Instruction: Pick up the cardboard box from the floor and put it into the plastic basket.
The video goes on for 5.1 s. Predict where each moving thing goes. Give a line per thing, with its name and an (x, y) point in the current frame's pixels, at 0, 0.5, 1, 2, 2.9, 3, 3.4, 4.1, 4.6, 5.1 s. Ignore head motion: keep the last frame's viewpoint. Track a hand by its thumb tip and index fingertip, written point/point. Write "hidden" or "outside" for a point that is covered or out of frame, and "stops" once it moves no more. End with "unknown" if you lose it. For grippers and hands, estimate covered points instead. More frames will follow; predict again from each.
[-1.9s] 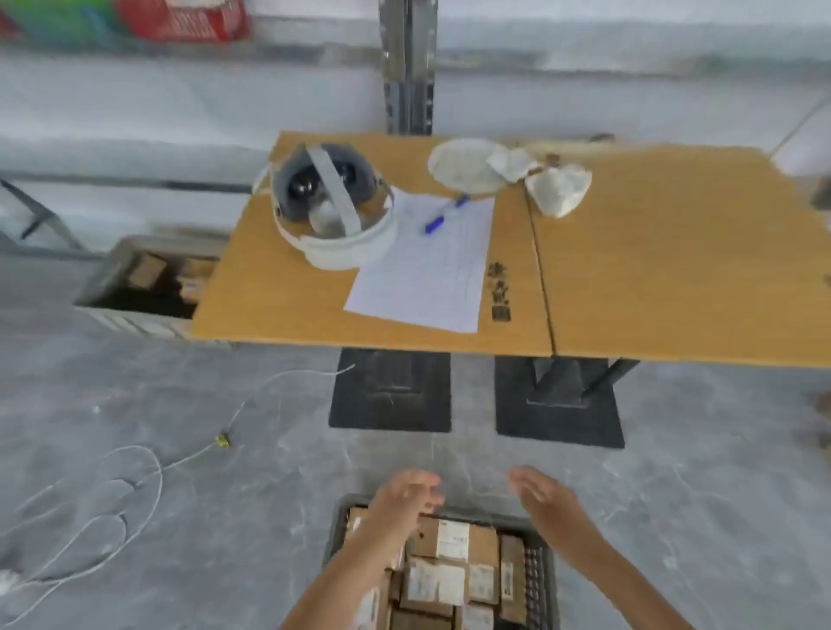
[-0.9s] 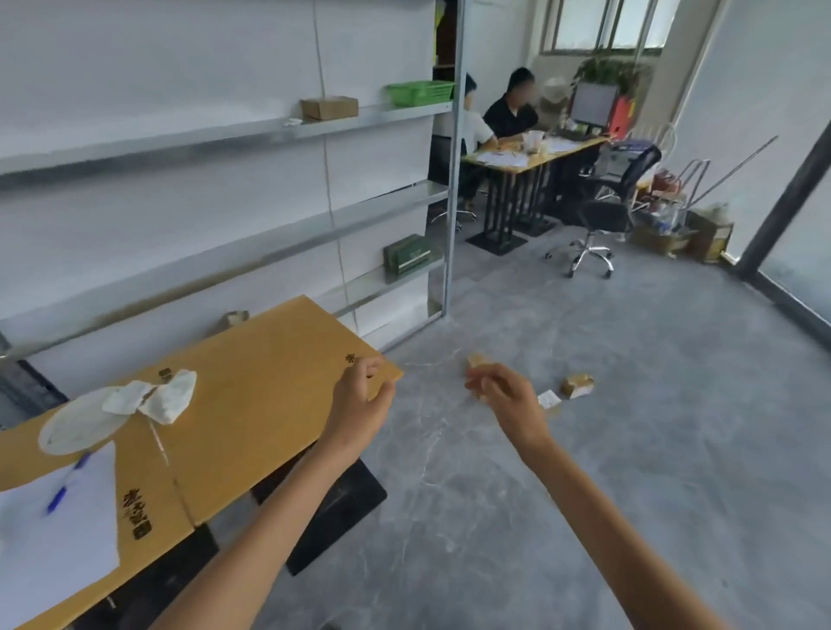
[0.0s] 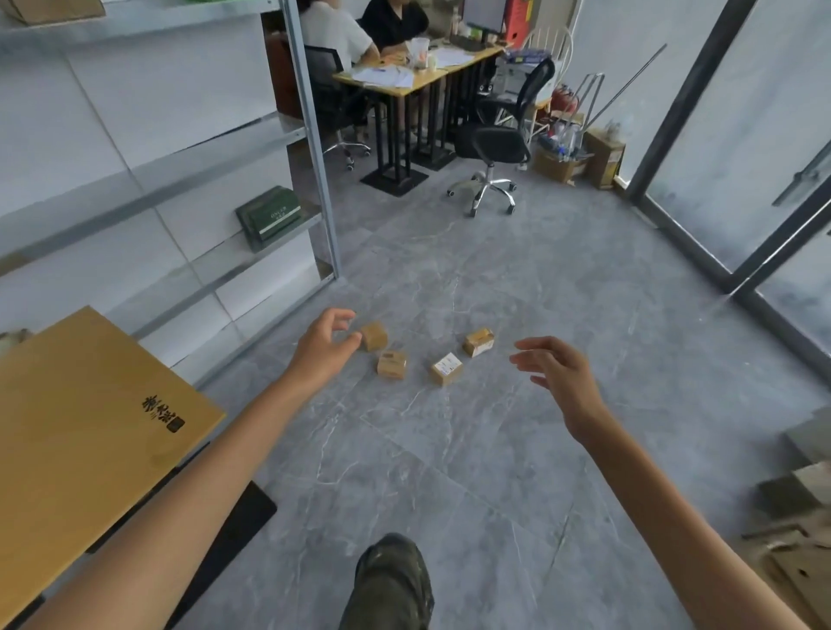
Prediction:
cardboard box with white and blue label: (447, 369) (447, 369) (447, 369) (445, 365) (430, 146) (417, 110) (386, 69) (296, 162) (207, 312) (145, 471)
left hand: (357, 331)/(353, 315) (382, 256)/(381, 251) (425, 246)/(429, 251) (434, 365)/(436, 367) (413, 155)/(407, 131) (401, 122)/(394, 100) (375, 80)/(358, 70) (279, 150)/(243, 146) (106, 290)/(159, 272) (148, 505)/(41, 504)
right hand: (536, 358)/(517, 349) (486, 273)/(471, 267) (497, 254)/(485, 249) (455, 361)/(458, 358) (449, 152)/(449, 137) (443, 120)/(440, 105) (419, 58)/(411, 48) (349, 106)/(333, 106) (203, 265)/(166, 258) (135, 436)/(72, 379)

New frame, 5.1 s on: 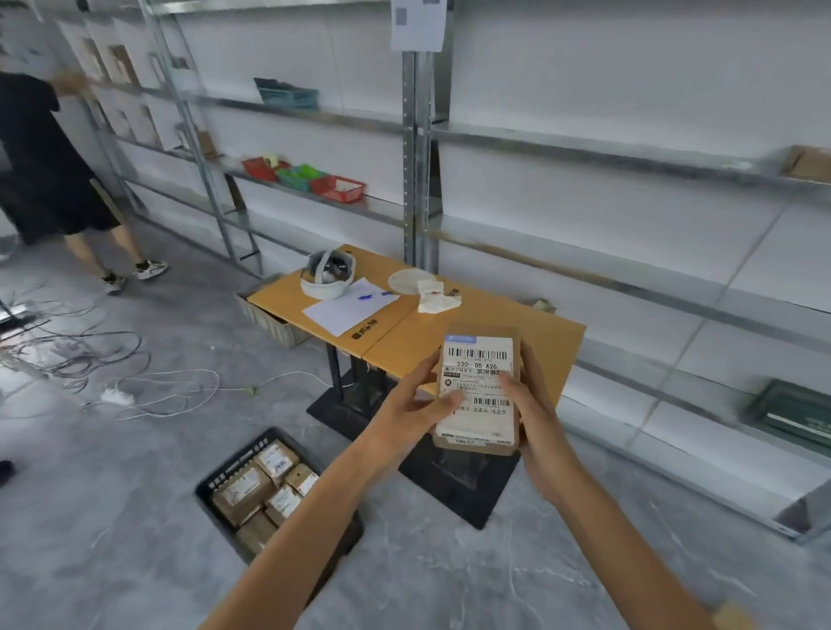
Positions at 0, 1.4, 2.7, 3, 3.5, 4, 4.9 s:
cardboard box with white and blue label: (478, 391) (267, 325) (253, 499) (256, 506) (252, 486) (252, 486) hidden
left hand: (460, 397)/(455, 354) (252, 323)/(261, 320) (245, 502)/(255, 498) (244, 513)/(252, 503) (237, 501)/(247, 498) (272, 320)/(280, 325) (361, 317)/(385, 305)
right hand: (493, 375)/(516, 335) (264, 345)/(287, 330) (255, 512)/(262, 513) (259, 521)/(261, 520) (261, 501)/(268, 504) (280, 349)/(281, 347) (380, 424)/(385, 409)

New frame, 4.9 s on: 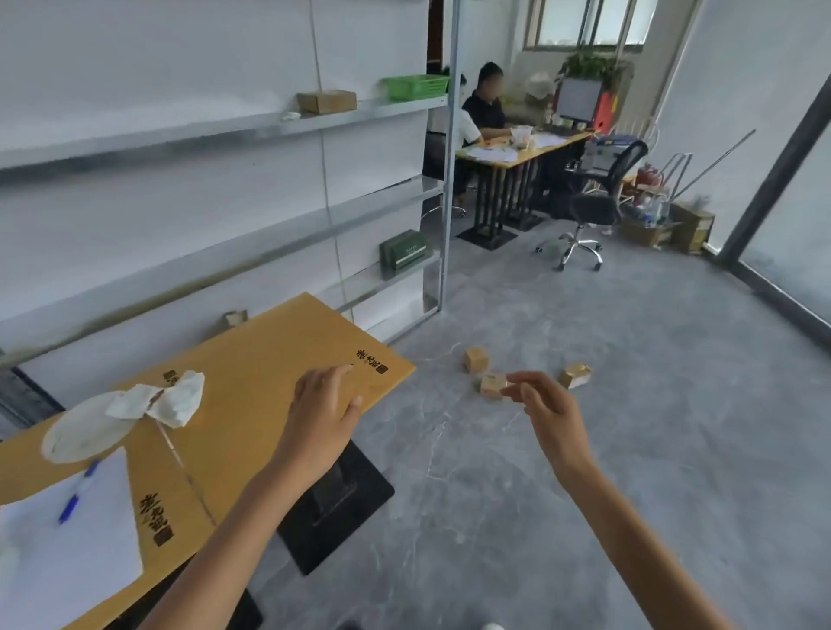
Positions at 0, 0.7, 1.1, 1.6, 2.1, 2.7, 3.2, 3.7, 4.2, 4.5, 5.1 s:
taped cardboard box with red writing: (493, 386) (493, 386) (493, 386) (493, 386) (493, 386) (493, 386) (493, 385) (520, 309) (525, 176) (503, 155) (498, 169)
left hand: (357, 393)/(349, 362) (518, 297)/(510, 284) (490, 273)/(486, 263) (490, 265)/(485, 262) (496, 269)/(492, 272) (488, 323)/(487, 328) (484, 385)/(481, 384) (511, 306)/(507, 302) (511, 173)/(509, 170) (492, 142)/(486, 152) (497, 168)/(488, 161)
right hand: (524, 390)/(506, 384) (639, 310)/(624, 306) (632, 290)/(619, 284) (576, 265)/(567, 263) (570, 277)/(562, 277) (533, 332)/(527, 332) (500, 388)/(502, 390) (531, 308)/(533, 302) (542, 173)/(544, 158) (523, 147)/(521, 135) (517, 168)/(516, 147)

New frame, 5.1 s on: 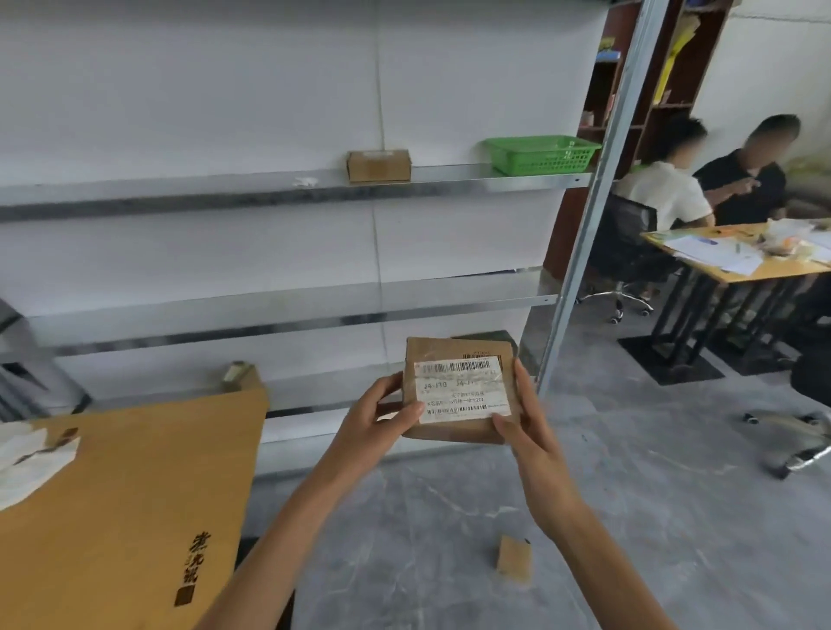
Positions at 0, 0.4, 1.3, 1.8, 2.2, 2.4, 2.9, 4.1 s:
taped cardboard box with red writing: (460, 388) (284, 472) outside hidden hidden hidden outside outside
left hand: (424, 402)/(419, 374) (240, 537)/(224, 457) outside unknown
right hand: (493, 414)/(514, 362) (320, 507)/(341, 430) outside unknown

